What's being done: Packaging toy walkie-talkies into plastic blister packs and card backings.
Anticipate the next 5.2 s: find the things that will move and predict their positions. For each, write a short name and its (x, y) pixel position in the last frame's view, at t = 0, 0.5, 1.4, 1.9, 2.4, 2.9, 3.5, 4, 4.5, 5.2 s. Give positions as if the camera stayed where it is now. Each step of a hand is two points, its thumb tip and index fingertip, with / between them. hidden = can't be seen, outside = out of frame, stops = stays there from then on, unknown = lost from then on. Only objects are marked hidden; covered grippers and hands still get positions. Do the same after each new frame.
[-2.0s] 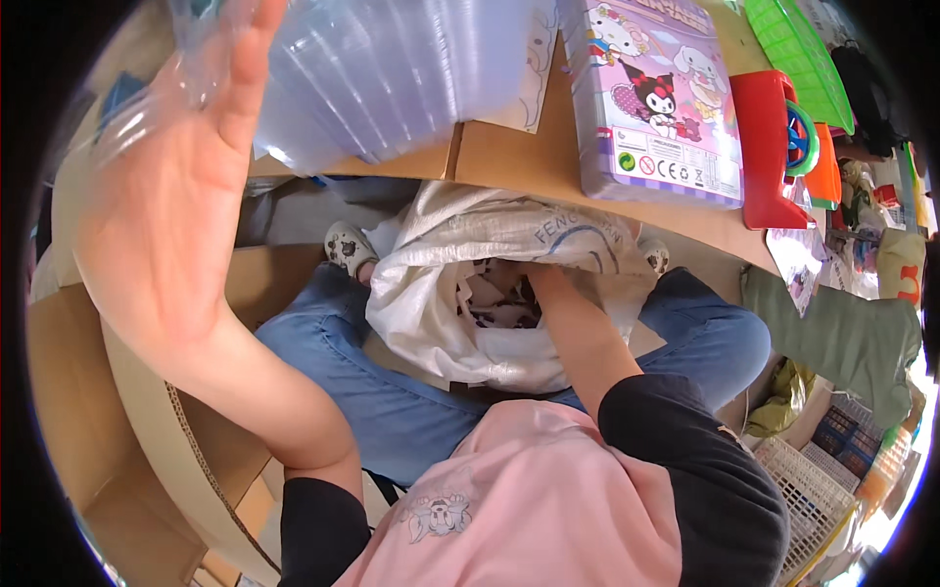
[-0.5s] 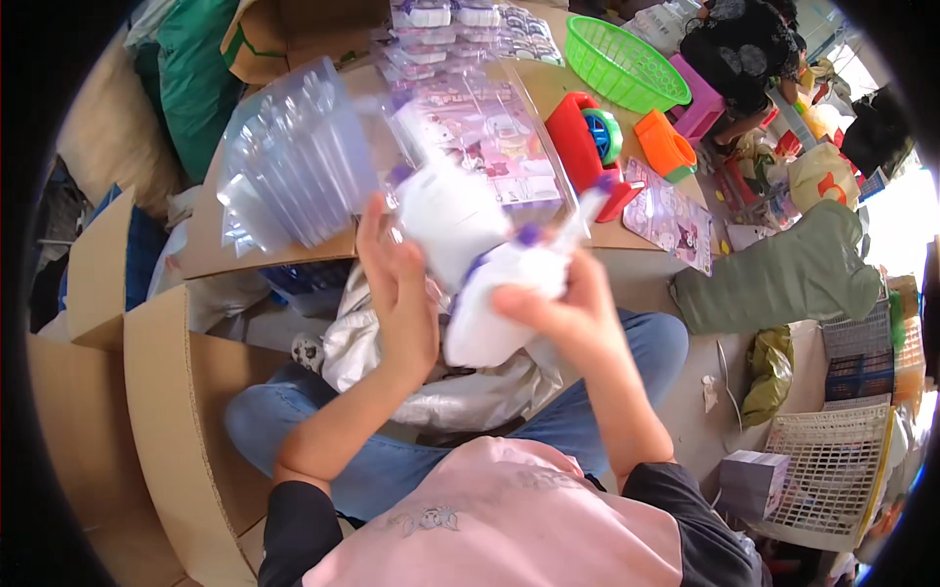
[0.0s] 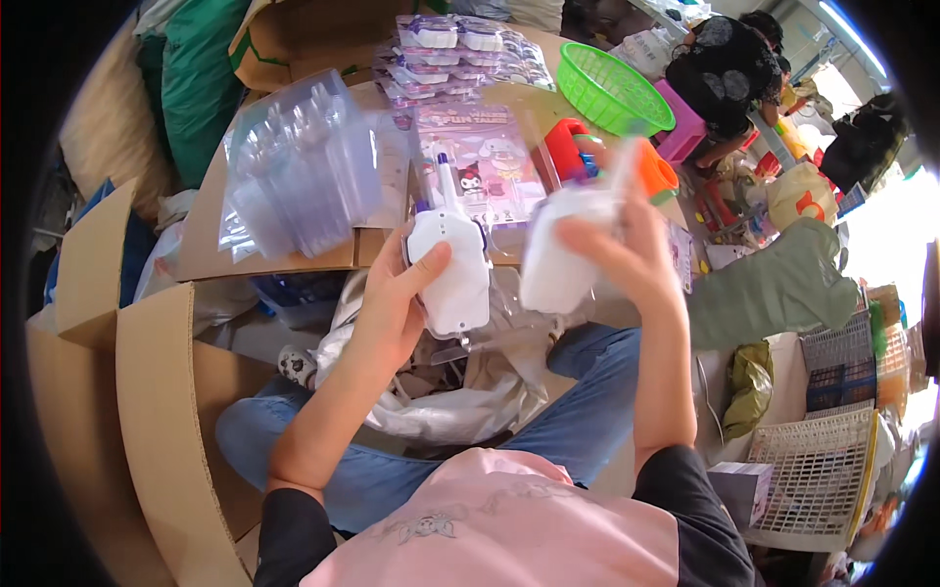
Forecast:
clear plastic blister tray: (485, 264) (467, 253) (475, 305) (467, 324) (447, 357) (449, 257) (427, 258) (420, 266) (402, 271) (365, 301)
white and purple toy walkie-talkie: (449, 269) (423, 268) (417, 313) (407, 320) (389, 339) (415, 215) (391, 211) (384, 217) (406, 231) hidden
white and purple toy walkie-talkie: (567, 249) (501, 253) (491, 351) (474, 361) (431, 409) (409, 282) (383, 287) (370, 294) (390, 306) hidden
pink cartoon backing card: (477, 161) (477, 161) (647, 87) (571, 151) (612, 269) (611, 266) (607, 275) (595, 292) (544, 301) (502, 309)
left hand: (443, 249)/(438, 225) (443, 295)/(402, 203) (407, 346)/(428, 253) (394, 357)/(425, 258) (364, 323)/(429, 265) (367, 221)/(370, 194) (335, 218)/(342, 183) (319, 210)/(341, 184) (354, 228)/(374, 196) (388, 264)/(398, 214)
right hand: (556, 239)/(576, 172) (509, 236)/(533, 152) (674, 148)/(674, 140) (620, 210)/(614, 192) (707, 234)/(688, 203) (685, 280)/(679, 257) (680, 303)/(677, 283) (658, 325)/(654, 304) (622, 333)/(616, 313) (580, 361)/(577, 326)

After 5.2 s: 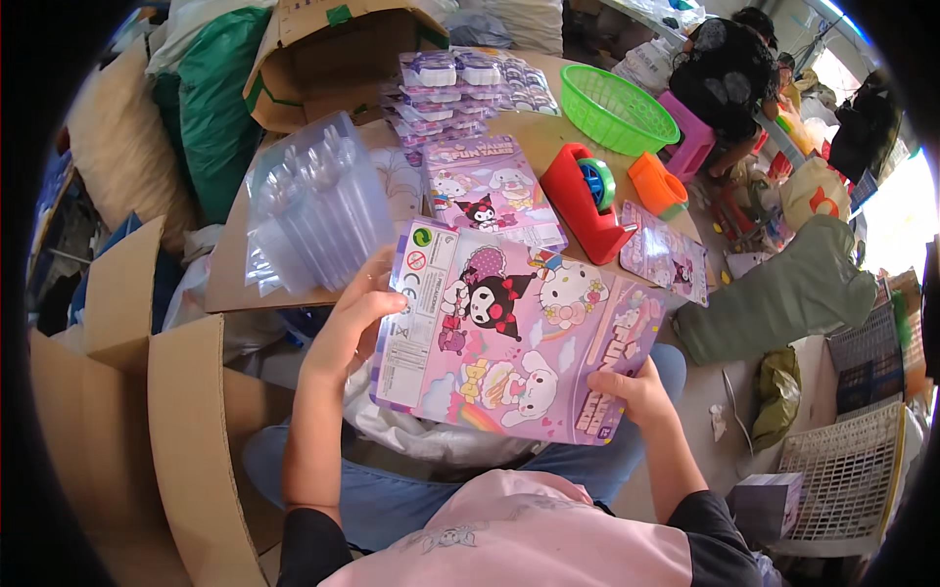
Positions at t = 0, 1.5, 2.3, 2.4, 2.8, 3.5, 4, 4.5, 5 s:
clear plastic blister tray: (382, 330) hidden (441, 252) (448, 255) (462, 273) hidden hidden hidden hidden
pink cartoon backing card: (514, 335) (540, 341) (449, 206) (455, 199) (470, 219) (448, 217) (463, 230) (482, 235) (483, 239)
left hand: (399, 297)/(409, 249) (432, 298)/(456, 285) (402, 258)/(404, 266) (405, 247)/(407, 255) (425, 258)/(432, 253) (442, 278)/(444, 277) (424, 267)/(457, 261) (415, 269)/(433, 266) (462, 280)/(437, 247)
right hand: (589, 382)/(587, 347) (628, 308)/(628, 290) (457, 277)/(450, 217) (461, 289)/(455, 246) (484, 290)/(475, 270) (466, 296)/(463, 277) (475, 292)/(468, 278) (518, 175)/(526, 146) (519, 189)/(536, 163)

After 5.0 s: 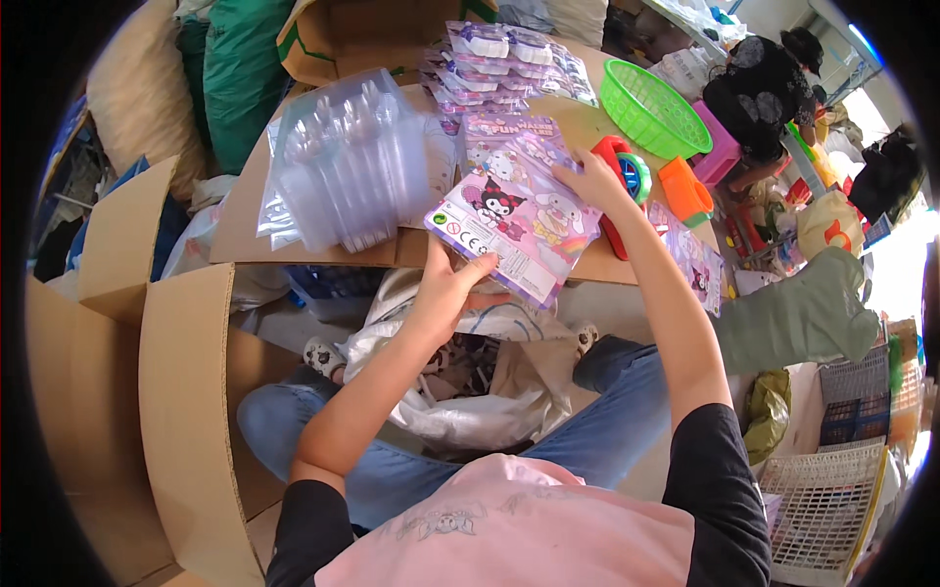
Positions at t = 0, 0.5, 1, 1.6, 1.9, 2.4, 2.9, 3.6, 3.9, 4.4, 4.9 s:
pink cartoon backing card: (514, 217) (561, 284) (566, 302) (529, 395) (511, 323) (456, 254) (439, 237) (425, 231) (412, 229) (426, 222) (408, 213)
left hand: (495, 255)/(469, 219) (474, 270)/(471, 226) (492, 283)/(465, 206) (522, 358)/(542, 328) (460, 242)/(490, 255) (366, 180)/(403, 178) (335, 183)/(377, 174) (329, 204)/(396, 182) (322, 209)/(384, 182) (284, 186)/(327, 164) (273, 190)/(312, 166)
right hand: (554, 173)/(572, 150) (680, 269)/(654, 245) (650, 313)/(645, 288) (585, 379)/(586, 353) (670, 199)/(667, 191) (618, 232)/(632, 223) (646, 241)/(644, 246) (417, 320)/(443, 289) (413, 329)/(449, 321) (663, 221)/(664, 221) (645, 241)/(639, 248)

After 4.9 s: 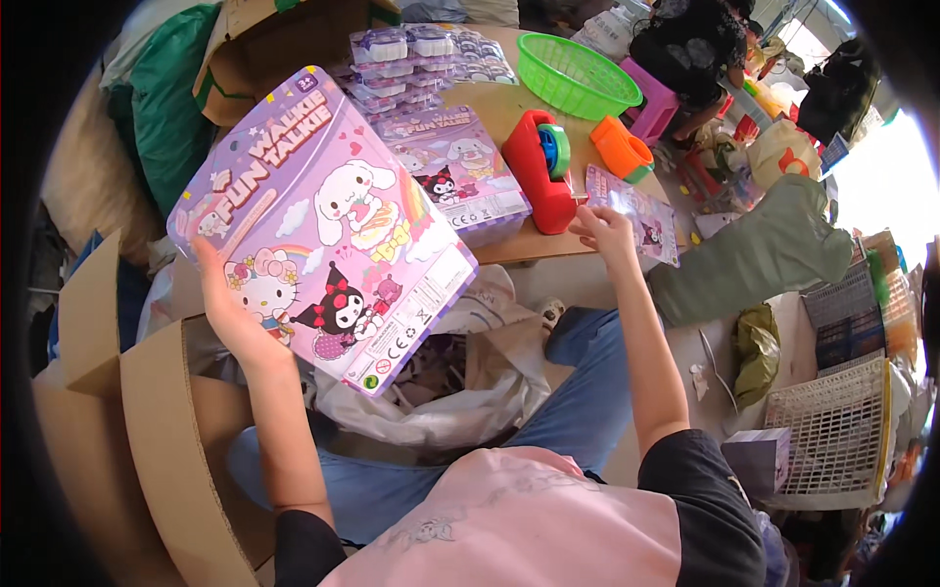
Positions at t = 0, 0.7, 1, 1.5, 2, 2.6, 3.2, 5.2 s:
pink cartoon backing card: (323, 232) (347, 233) (342, 230) (385, 245) outside (370, 29) hidden hidden
clear plastic blister tray: hidden hidden hidden hidden hidden (260, 170) (156, 215) (384, 323)
left hand: (195, 241)/(229, 209) (211, 250)/(249, 207) (211, 254)/(249, 210) (252, 233)/(291, 205) (215, 178)/(181, 178) (211, 202)/(204, 196) (189, 159)/(170, 130) (327, 341)/(309, 307)
right hand: (583, 205)/(580, 213) (465, 216)/(475, 169) (451, 219)/(455, 223) (550, 328)/(494, 246) outside (419, 40)/(387, 12) (432, 372)/(428, 373) (568, 374)/(552, 314)

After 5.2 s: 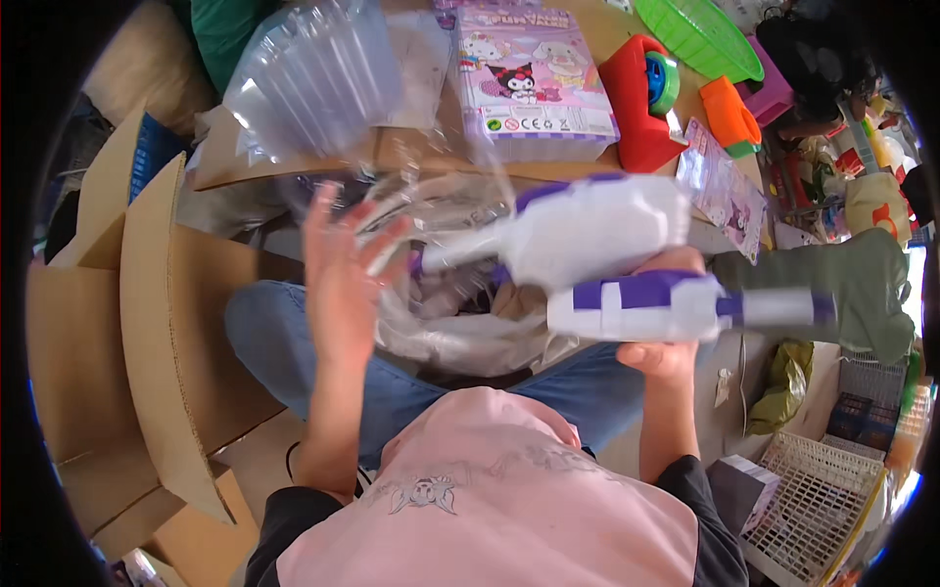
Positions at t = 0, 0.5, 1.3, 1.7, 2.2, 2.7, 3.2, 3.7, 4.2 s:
clear plastic blister tray: (411, 220) (504, 322) (450, 232) (384, 245) (455, 298) (443, 313) (419, 348) (390, 374) (386, 306)
white and purple toy walkie-talkie: (595, 230) (459, 341) (417, 261) (350, 290) (385, 324) (381, 327) (375, 330) (354, 354) (344, 280)
white and purple toy walkie-talkie: (639, 308) (533, 379) (502, 228) (433, 273) (460, 356) (454, 363) (428, 383) (403, 414) (370, 351)
pink cartoon backing card: (530, 73) (530, 73) (530, 73) (530, 69) (679, 55) (566, 116) (580, 195) (565, 244) (566, 234)
left hand: (335, 229)/(329, 187) (462, 251)/(484, 239) (412, 246)/(387, 203) (341, 281)/(324, 231) (385, 324)/(389, 253) (381, 335)/(392, 257) (380, 342)/(409, 270) (328, 363)/(378, 267) (308, 274)/(324, 253)
right hand: (611, 348)/(615, 267) (551, 351)/(540, 340) (555, 250)/(590, 156) (544, 90)/(603, 59) (705, 140)/(720, 126) (624, 185)/(638, 158) (691, 192)/(695, 157) (669, 229)/(643, 199) (662, 245)/(647, 221)

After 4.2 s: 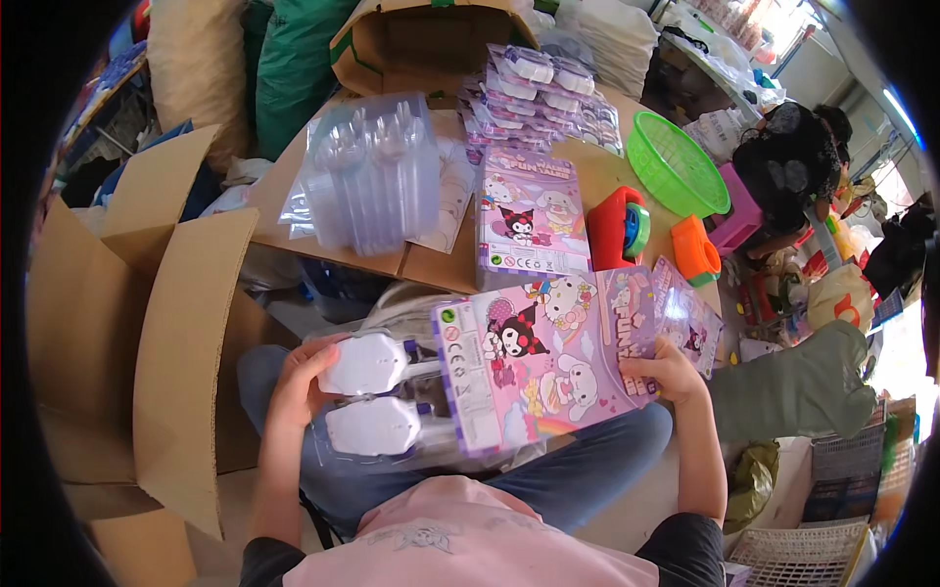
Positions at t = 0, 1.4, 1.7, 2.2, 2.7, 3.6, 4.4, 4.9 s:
clear plastic blister tray: (394, 393) (401, 349) (391, 354) (381, 357) (375, 351) (394, 349) (382, 363) (387, 375)
white and purple toy walkie-talkie: (363, 364) (374, 315) (368, 319) (354, 319) (350, 313) (377, 306) (389, 320) (405, 336)
white and purple toy walkie-talkie: (373, 427) (375, 381) (365, 386) (348, 390) (347, 385) (377, 385) (390, 395) (393, 411)
pink cartoon backing card: (546, 357) (567, 343) (557, 352) (551, 358) (551, 351) (584, 347) (544, 359) (536, 374)
left hand: (335, 351)/(348, 337) (323, 318)/(341, 282) (334, 322)/(337, 287) (318, 320)/(324, 281) (307, 316)/(310, 276) (340, 310)/(349, 270) (405, 325)/(398, 287) (390, 328)/(404, 296)
right hand: (623, 367)/(612, 348) (642, 360)/(636, 338) (634, 375)/(628, 358) (628, 387)/(622, 362) (636, 375)/(631, 349) (668, 371)/(663, 338) (616, 384)/(610, 364) (626, 366)/(613, 345)

